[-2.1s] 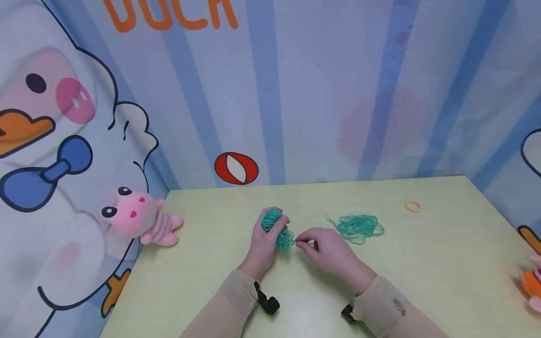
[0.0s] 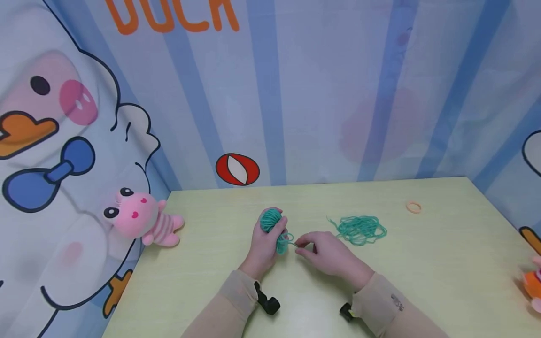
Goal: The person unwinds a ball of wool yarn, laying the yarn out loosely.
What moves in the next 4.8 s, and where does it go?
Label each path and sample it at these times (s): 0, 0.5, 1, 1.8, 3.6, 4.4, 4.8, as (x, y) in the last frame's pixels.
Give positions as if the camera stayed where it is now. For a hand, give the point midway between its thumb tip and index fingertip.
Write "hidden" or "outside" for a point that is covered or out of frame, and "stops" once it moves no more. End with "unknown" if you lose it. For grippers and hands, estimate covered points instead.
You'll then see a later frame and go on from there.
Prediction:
right hand: (294, 242) (327, 211) (368, 209) (305, 226) (364, 213) (293, 239) (338, 210)

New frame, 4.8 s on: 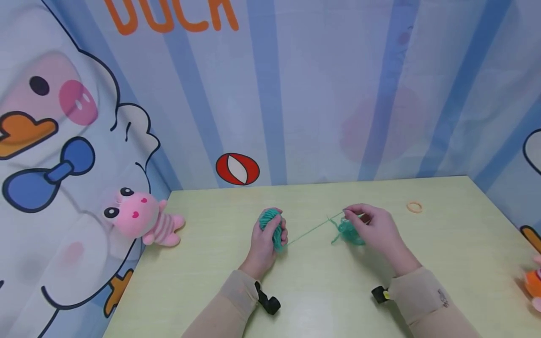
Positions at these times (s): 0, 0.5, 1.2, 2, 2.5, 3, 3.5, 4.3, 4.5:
right hand: (338, 210) (369, 210) (324, 222) (315, 224) (356, 206) (375, 215) (362, 209) (310, 233) (328, 218)

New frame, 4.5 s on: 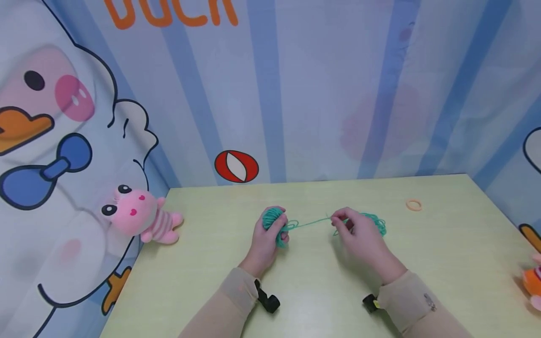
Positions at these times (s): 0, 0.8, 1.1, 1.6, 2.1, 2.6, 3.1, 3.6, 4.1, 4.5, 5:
right hand: (327, 216) (372, 216) (356, 209) (300, 235) (326, 218) (369, 211) (336, 208) (303, 240) (340, 210) (366, 209) (368, 203)

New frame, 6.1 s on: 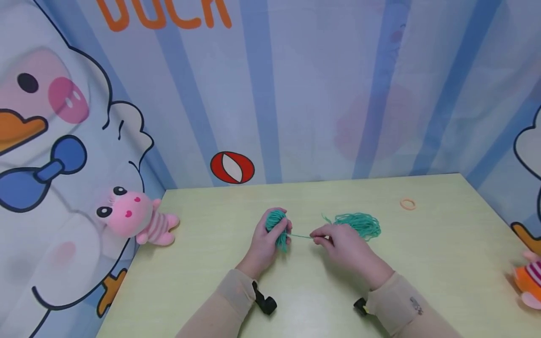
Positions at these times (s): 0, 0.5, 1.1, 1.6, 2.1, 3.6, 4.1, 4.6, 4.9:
green yarn ball: (277, 226) (276, 226) (272, 225) (269, 223) (275, 224) (264, 220) (258, 219) (265, 222) (271, 225)
left hand: (286, 212) (284, 213) (280, 211) (273, 208) (284, 213) (275, 208) (268, 208) (276, 211) (282, 214)
right hand: (310, 232) (339, 215) (352, 210) (369, 208) (354, 211) (348, 209) (369, 215) (311, 217) (288, 224)

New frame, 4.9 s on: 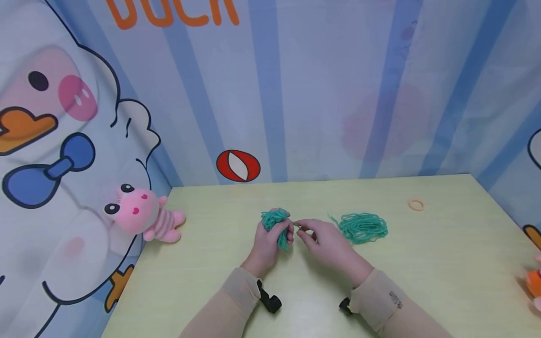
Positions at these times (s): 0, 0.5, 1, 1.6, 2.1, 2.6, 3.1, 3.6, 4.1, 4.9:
loose green yarn pile: (363, 227) (363, 227) (363, 227) (363, 227) (363, 227) (363, 227) (363, 227) (363, 227) (356, 229) (349, 210)
right hand: (294, 224) (323, 218) (364, 211) (360, 209) (294, 225) (331, 211) (374, 209) (373, 213) (347, 228) (341, 212)

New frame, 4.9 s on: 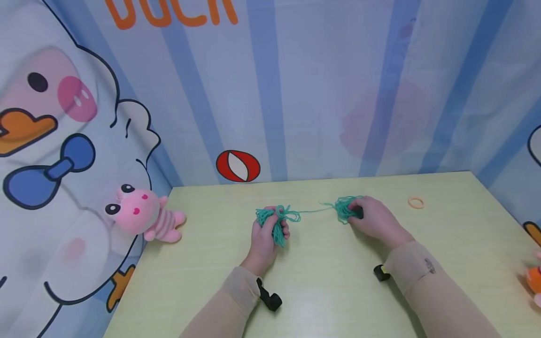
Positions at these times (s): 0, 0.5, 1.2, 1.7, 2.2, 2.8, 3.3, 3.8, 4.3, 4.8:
right hand: (341, 211) (301, 210) (340, 201) (372, 213) (346, 211) (301, 219) (347, 205) (376, 213) (336, 213) (290, 222)

